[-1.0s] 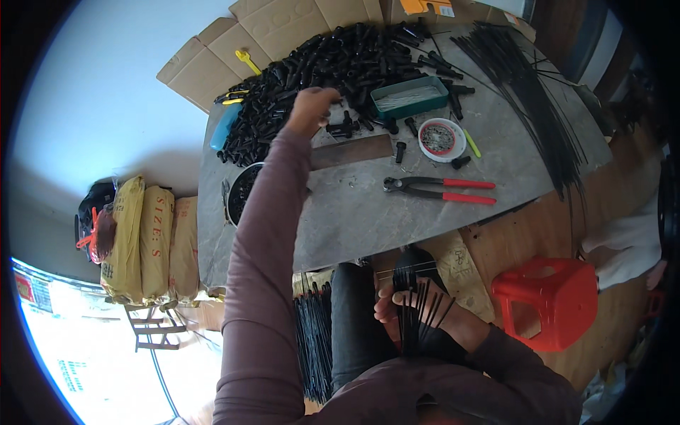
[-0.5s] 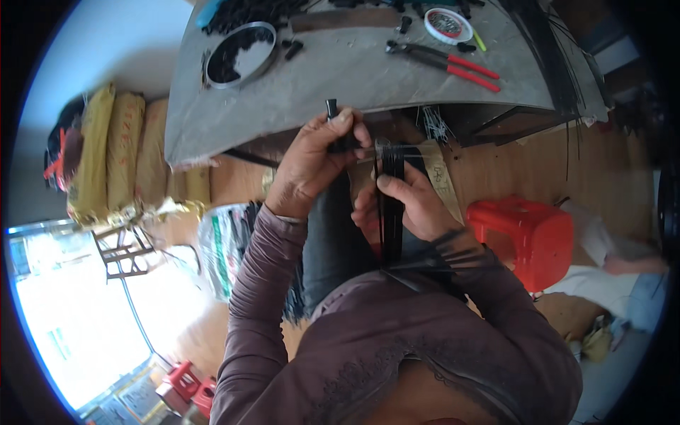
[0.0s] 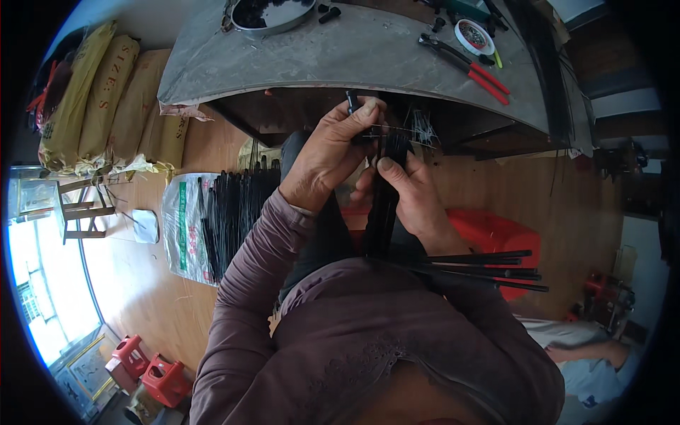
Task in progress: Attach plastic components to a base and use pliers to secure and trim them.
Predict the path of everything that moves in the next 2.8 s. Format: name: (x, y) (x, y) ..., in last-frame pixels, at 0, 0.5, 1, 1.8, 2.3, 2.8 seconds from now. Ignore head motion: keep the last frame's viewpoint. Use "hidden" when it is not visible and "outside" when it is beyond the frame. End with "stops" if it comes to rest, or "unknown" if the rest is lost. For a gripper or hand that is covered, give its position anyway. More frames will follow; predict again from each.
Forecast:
black plastic tubular component: (357, 115) (355, 106) (348, 102) (348, 103) (346, 103) (344, 107)

